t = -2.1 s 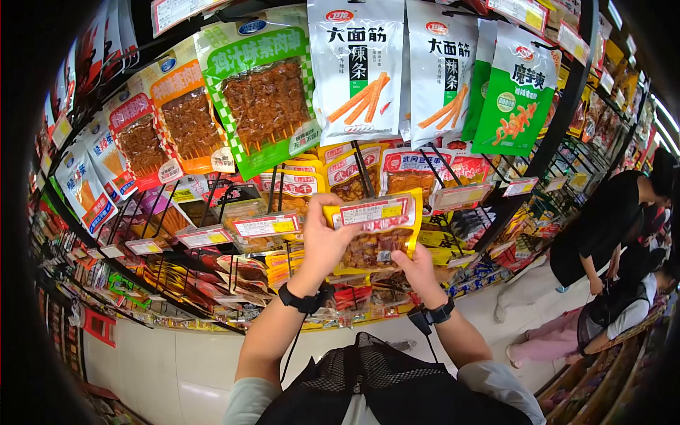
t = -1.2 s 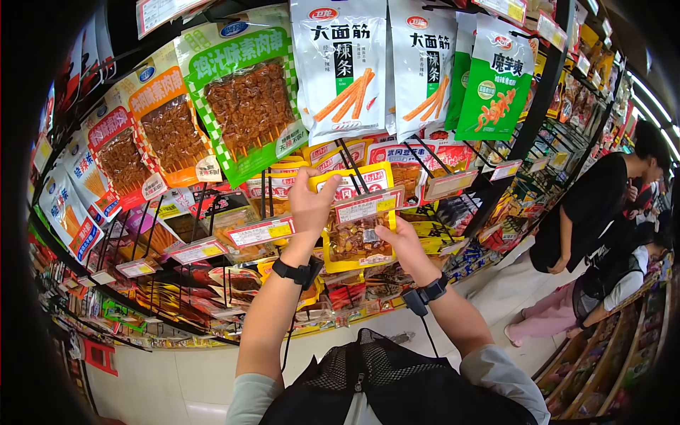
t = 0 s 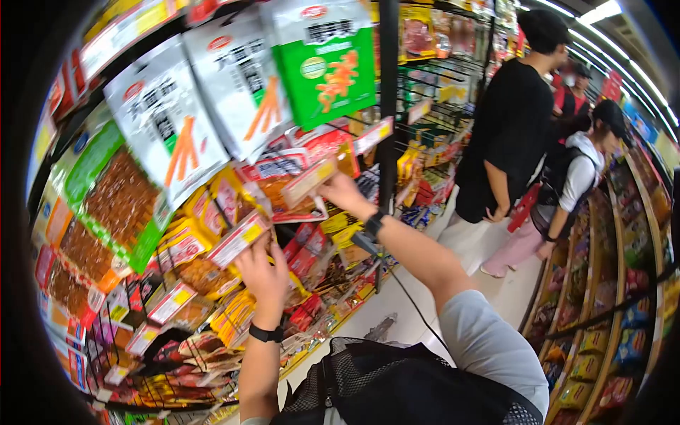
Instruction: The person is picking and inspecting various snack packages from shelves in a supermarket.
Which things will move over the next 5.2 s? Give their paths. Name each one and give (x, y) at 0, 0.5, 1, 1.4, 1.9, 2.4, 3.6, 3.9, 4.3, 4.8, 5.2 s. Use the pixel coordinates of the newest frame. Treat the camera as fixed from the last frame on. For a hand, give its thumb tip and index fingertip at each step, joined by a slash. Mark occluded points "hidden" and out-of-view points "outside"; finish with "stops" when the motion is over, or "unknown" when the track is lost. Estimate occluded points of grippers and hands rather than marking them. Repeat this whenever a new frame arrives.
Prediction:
yellow-edged packet of brown snacks: (232, 218) (226, 237) (226, 237) (226, 237) (226, 237) hidden hidden hidden hidden hidden hidden
red and white tofu skewer packet: (285, 187) (299, 181) (314, 206) (329, 235) (264, 366) outside hidden hidden hidden hidden hidden
left hand: (272, 245)/(263, 235) (294, 249)/(280, 236) (301, 229)/(302, 222) (327, 270)/(329, 259) (276, 383)/(277, 370) outside unknown
right hand: (314, 187)/(315, 174) (304, 209)/(300, 196) (342, 204)/(330, 201) (376, 244)/(359, 233) (304, 364)/(293, 358) outside unknown

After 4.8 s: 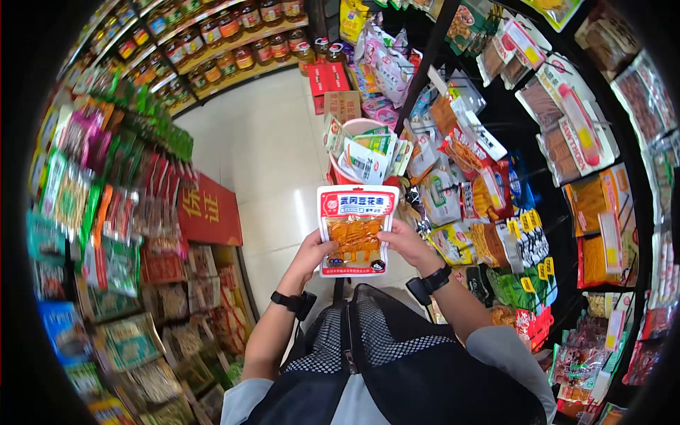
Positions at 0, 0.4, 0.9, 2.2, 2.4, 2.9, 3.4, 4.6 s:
red and white tofu skewer packet: (355, 231) (387, 143) (382, 142) (375, 139) stops
white spicy gluten strip packet: (363, 163) (363, 163) (363, 163) (366, 123) (370, 129) (393, 112) (410, 142) (417, 338)
left hand: (336, 244)/(340, 231) (365, 128)/(371, 126) (374, 115)/(378, 115) (363, 125)/(373, 127) (354, 119)/(371, 124) (373, 111)/(379, 117) (392, 136)/(393, 142) (395, 330)/(407, 333)
right hand: (378, 234)/(371, 224) (400, 147)/(400, 141) (392, 148)/(394, 152) (367, 114)/(371, 116) (377, 101)/(380, 103) (404, 80)/(410, 82) (440, 121)/(444, 116) (390, 358)/(398, 352)

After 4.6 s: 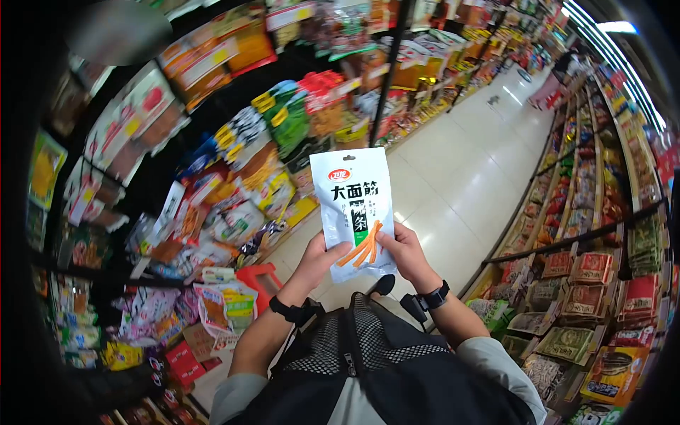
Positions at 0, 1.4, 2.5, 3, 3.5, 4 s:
white spicy gluten strip packet: (355, 214) (521, 115) (543, 89) (552, 78) (552, 75) (548, 60)
left hand: (349, 245)/(351, 229) (515, 119)/(515, 121) (541, 89)/(540, 90) (549, 77)/(549, 79) (551, 75)/(550, 76) (548, 62)/(547, 62)
right hand: (379, 235)/(371, 229) (527, 128)/(522, 127) (547, 96)/(544, 96) (554, 83)/(552, 83) (555, 79)/(553, 79) (552, 64)/(550, 64)

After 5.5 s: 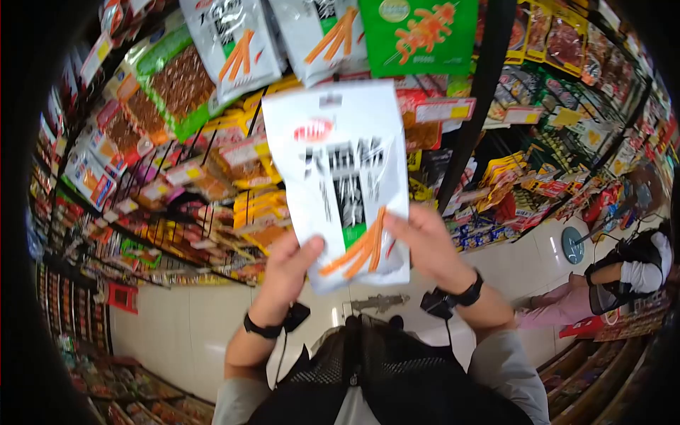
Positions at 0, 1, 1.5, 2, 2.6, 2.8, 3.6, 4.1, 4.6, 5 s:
white spicy gluten strip packet: (342, 186) (288, 22) (304, 21) (317, 13) (310, 10) outside stops
green and white konjac snack packet: (420, 27) (420, 27) (420, 27) (420, 27) (420, 27) (420, 27) (417, 1) (415, 9) (485, 1) (424, 157)
left hand: (317, 240)/(328, 224) (261, 55)/(251, 22) (276, 42)/(274, 18) (298, 26)/(298, 21) (285, 51)/(277, 42) (273, 81)/(262, 71) (375, 25)/(361, 23) (378, 4)/outside outside (417, 233)/(418, 196)
right hand: (385, 219)/(368, 216) (353, 26)/(331, 31) (356, 18)/(336, 24) (344, 15)/(344, 26) (356, 47)/(367, 45) (436, 59)/(441, 41) (448, 41)/(474, 12) (467, 63)/(483, 35) (572, 56)/(547, 24) (494, 216)/(482, 199)

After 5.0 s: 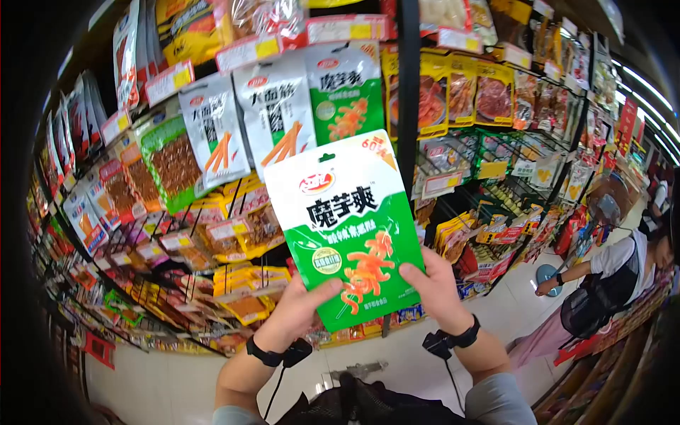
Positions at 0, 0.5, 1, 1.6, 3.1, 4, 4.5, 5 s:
green and white konjac snack packet: (347, 231) (287, 288) (174, 357) (138, 393) (91, 353) (81, 354) (83, 351) (85, 348)
left hand: (339, 280)/(343, 258) (265, 338)/(274, 328) (163, 393)/(168, 385) (126, 405)/(126, 402) (73, 347)/(74, 347) unknown
right hand: (402, 265)/(394, 254) (306, 330)/(301, 318) (176, 383)/(173, 376) (127, 393)/(127, 392) (74, 339)/(75, 340) unknown

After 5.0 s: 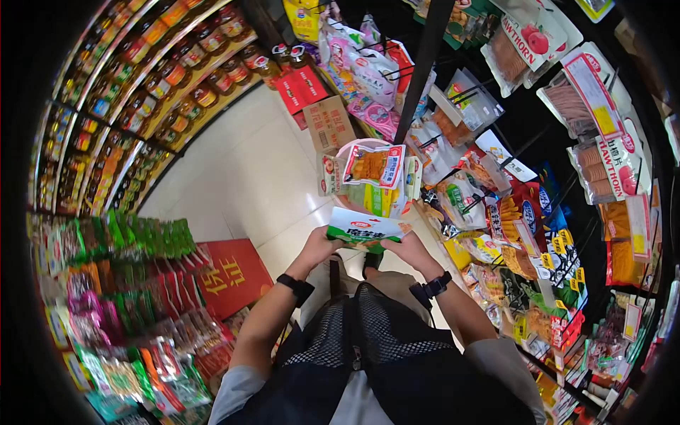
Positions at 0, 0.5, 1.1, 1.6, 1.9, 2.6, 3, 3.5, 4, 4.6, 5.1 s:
red and white tofu skewer packet: (373, 166) (373, 166) (373, 166) (389, 161) (387, 160) (382, 155) (378, 148) stops
green and white konjac snack packet: (365, 229) (372, 225) (346, 211) (352, 208) (339, 200) (339, 200) (339, 200) (339, 200) hidden hidden hidden
yellow and green candy packet: (378, 199) (378, 199) (378, 199) (378, 199) (378, 199) (376, 203) (370, 197) (374, 188) (350, 169) (290, 165) (251, 89)
left hand: (343, 243)/(348, 234) (353, 185)/(361, 178) (348, 174)/(356, 173) (392, 174)/(397, 177) (399, 192)/(404, 194) (385, 185)/(387, 187) (375, 176)/(378, 180) (375, 161)/(381, 163) (327, 166)/(350, 157) (267, 168)/(279, 162) (223, 101)/(237, 92)
right hand: (383, 241)/(380, 232) (376, 216)/(377, 215) (365, 212)/(367, 209) (383, 225)/(386, 221) (385, 219)/(390, 216) (388, 215)/(388, 212) (377, 206)/(377, 208) (382, 198)/(382, 198) (375, 173)/(372, 173) (282, 191)/(291, 175) (240, 106)/(246, 97)

